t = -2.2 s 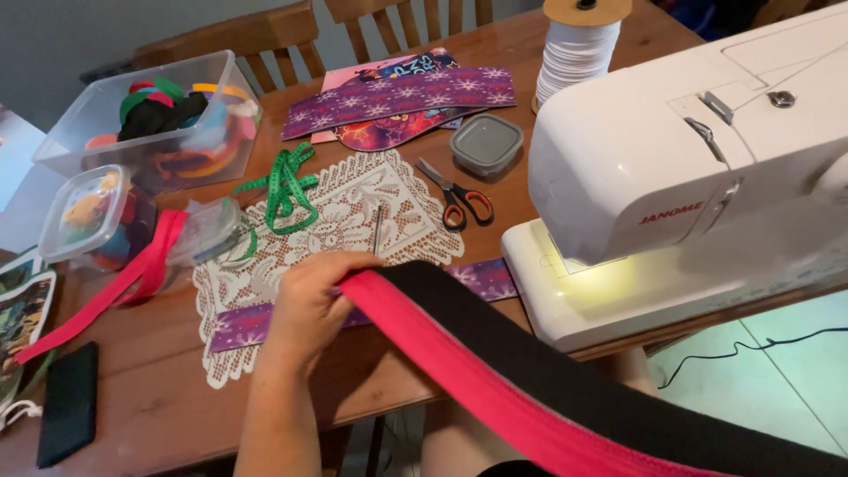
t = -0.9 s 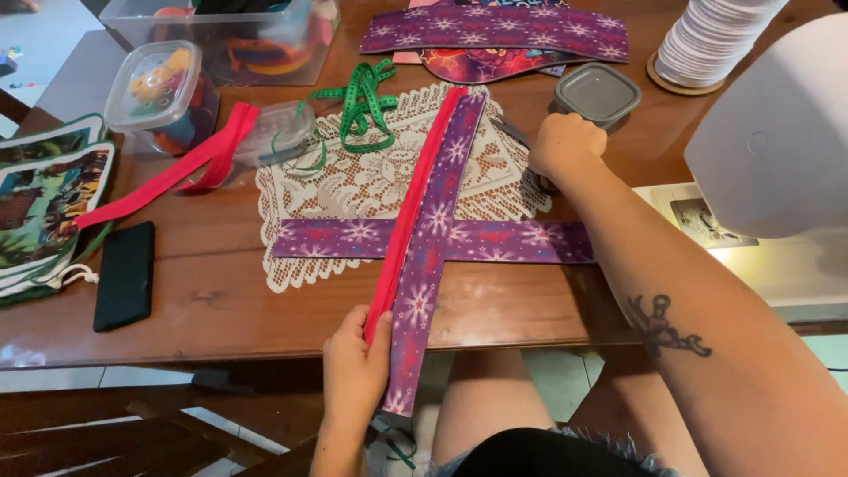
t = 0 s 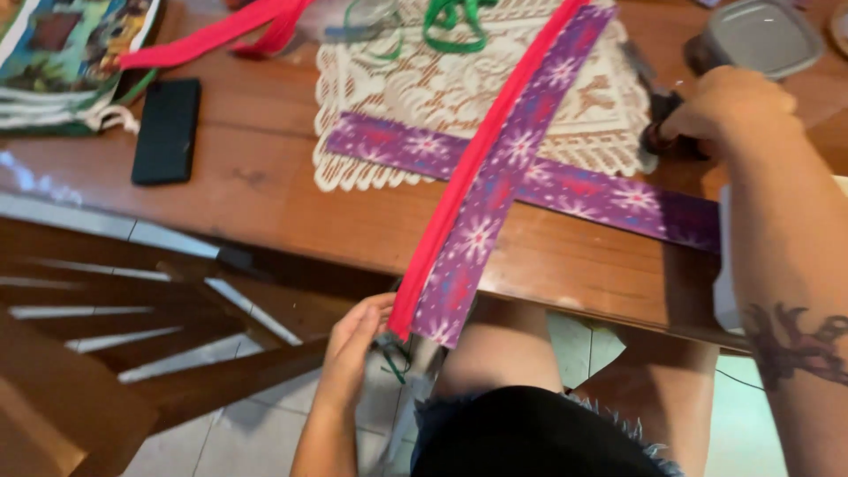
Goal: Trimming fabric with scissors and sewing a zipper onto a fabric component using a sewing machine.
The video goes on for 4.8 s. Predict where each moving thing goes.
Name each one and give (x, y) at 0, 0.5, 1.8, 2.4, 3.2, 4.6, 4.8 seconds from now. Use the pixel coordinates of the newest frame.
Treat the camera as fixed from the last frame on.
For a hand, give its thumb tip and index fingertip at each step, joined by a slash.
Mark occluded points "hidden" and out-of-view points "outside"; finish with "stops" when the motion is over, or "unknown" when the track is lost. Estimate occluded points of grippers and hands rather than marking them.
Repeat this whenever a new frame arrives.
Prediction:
purple snowflake fabric strip with pink zipper attached: (498, 166) (487, 156) (477, 162) (477, 162) (470, 149) stops
scissors with black and orange handles: (659, 103) hidden (453, 337) (470, 365) (406, 255) (475, 359) (471, 351)
left hand: (375, 306)/(401, 296) (418, 340)/(404, 299) (419, 355)/(434, 368) (413, 361)/(398, 334) (407, 318)/(403, 302) (373, 338)/(378, 335) (378, 342)/(384, 342)

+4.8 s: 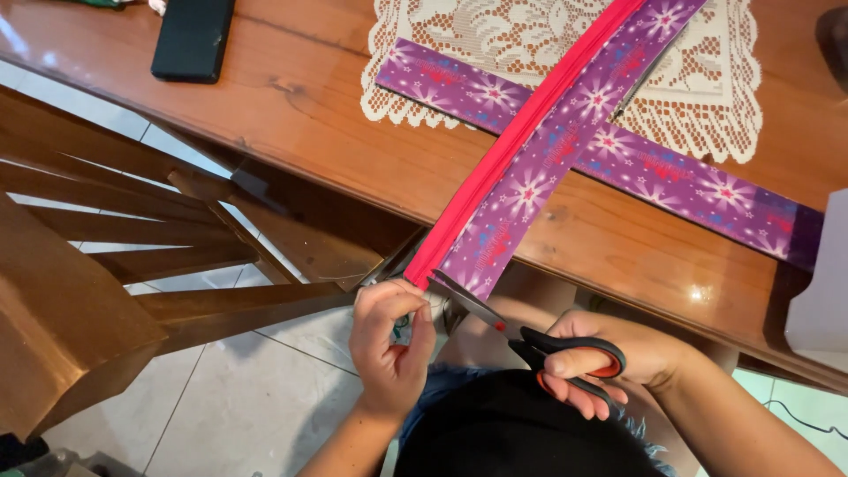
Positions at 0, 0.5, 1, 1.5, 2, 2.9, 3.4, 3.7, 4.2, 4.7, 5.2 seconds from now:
purple snowflake fabric strip with pink zipper attached: (566, 109) (562, 111) (562, 111) (566, 113) (544, 119) (513, 55) (522, 31) (486, 6) stops
purple snowflake fabric strip with black backing: (596, 150) (596, 150) (596, 150) (596, 150) (596, 150) (603, 146) (749, 208) (658, 155) (536, 52) (433, 7) (438, 5)
scissors with black and orange handles: (514, 334) (514, 347) outside (748, 34) (751, 63) stops
left hand: (420, 308)/(426, 309) (410, 352)/(412, 349) (401, 344)/(395, 326) (437, 261)/(436, 248) (411, 250)/(400, 238) (322, 136)/(316, 125) (369, 144)/(335, 83) (486, 182)/(489, 112) (368, 121)/(364, 103) (319, 63)/(319, 60) (319, 70)/(321, 54)
right hand: (544, 367)/(560, 399) (537, 408)/(564, 413) (737, 64)/(775, 72) (771, 78)/(776, 63) (581, 83)/(552, 70) (631, 196)/(650, 152) (842, 225)/(800, 212) (788, 146)/(744, 139) (665, 16)/(666, 12) outside outside

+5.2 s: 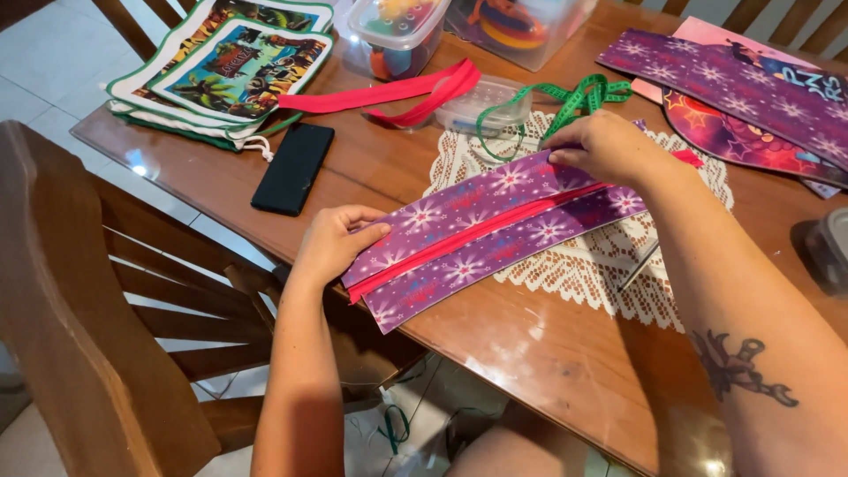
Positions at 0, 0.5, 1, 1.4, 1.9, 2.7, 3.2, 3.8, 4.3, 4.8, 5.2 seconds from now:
purple snowflake fabric strip with pink zipper attached: (514, 232) (514, 232) (514, 232) (514, 232) (563, 249) outside outside outside outside outside outside
purple snowflake fabric strip with black backing: (488, 193) (493, 192) (498, 190) (521, 225) (536, 223) outside outside outside outside outside outside
left hand: (390, 231)/(393, 218) (394, 229)/(396, 214) (391, 232)/(395, 214) (409, 290)/(402, 283) (386, 312)/(344, 291) (638, 246)/(682, 303) (645, 365)/(638, 327) unknown
right hand: (551, 156)/(546, 151) (556, 156)/(550, 149) (563, 154)/(558, 147) (597, 213)/(583, 206) (433, 337)/(415, 251) outside outside unknown

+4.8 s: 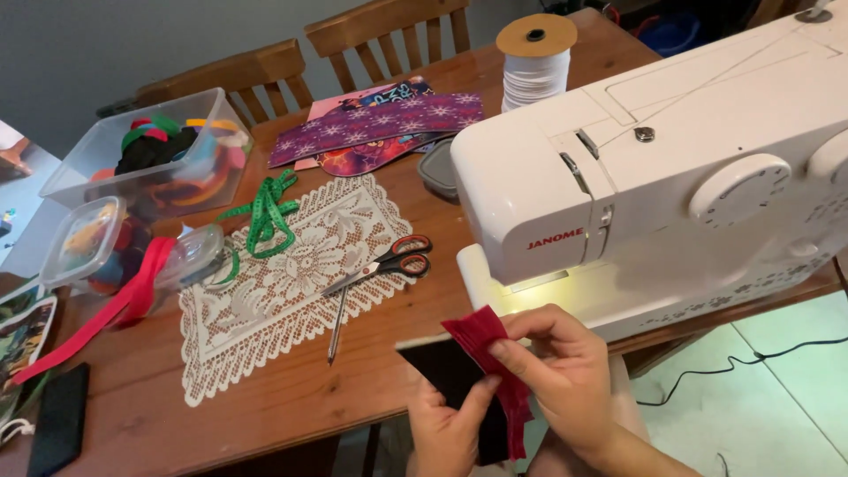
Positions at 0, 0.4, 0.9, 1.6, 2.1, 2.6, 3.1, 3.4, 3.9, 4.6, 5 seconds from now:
purple snowflake fabric strip with pink zipper attached: (497, 364) (492, 355) (499, 366) (494, 361) (497, 357) (495, 355) (508, 348) (512, 340) (522, 347) (518, 345) (519, 338)
purple snowflake fabric strip with black backing: (457, 375) (458, 364) (486, 393) (480, 390) (481, 383) (478, 384) (487, 380) (484, 376) (494, 383) (496, 382) (488, 376)
left hand: (493, 375)/(478, 347) (475, 367)/(473, 339) (468, 375)/(440, 376) (476, 367)/(457, 364) (475, 364)/(454, 366) (472, 362)/(450, 365) (466, 361)/(457, 339) (464, 358)/(454, 343) (474, 364)/(453, 358) (481, 366)/(466, 355) (475, 365)/(463, 358)
right hand: (496, 344)/(507, 338) (504, 342)/(517, 337) (517, 355)/(527, 356) (517, 350)/(520, 346) (520, 351)/(532, 352) (523, 355)/(533, 355) (512, 357)/(528, 357) stops

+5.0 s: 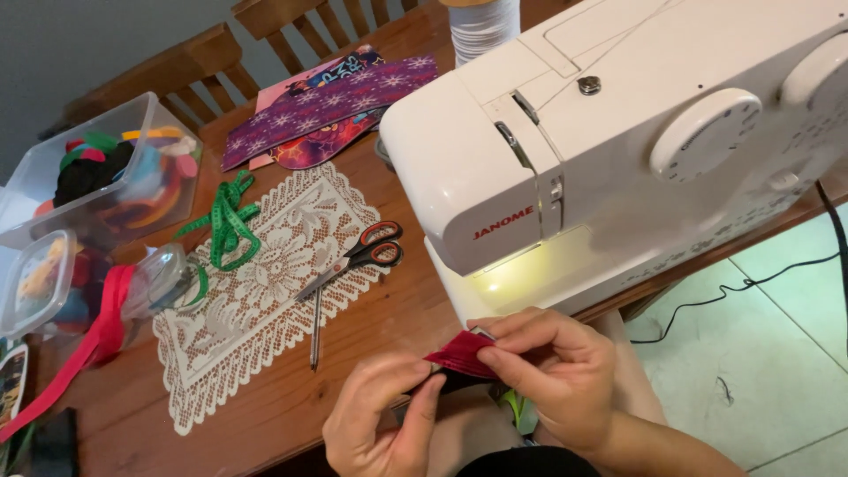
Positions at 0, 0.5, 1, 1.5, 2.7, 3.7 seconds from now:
purple snowflake fabric strip with black backing: (457, 380) (465, 384) (467, 385) (458, 399) (413, 368) (460, 376)
left hand: (440, 372)/(425, 368) (443, 366)/(434, 357) (457, 371)/(432, 347) (461, 373)/(445, 353) (442, 352)/(405, 329) (442, 343)/(451, 330)
right hand: (487, 356)/(503, 353) (486, 349)/(501, 338) (483, 348)/(491, 330) (493, 358)/(503, 317) (475, 354)/(485, 334) (475, 346)/(489, 342)

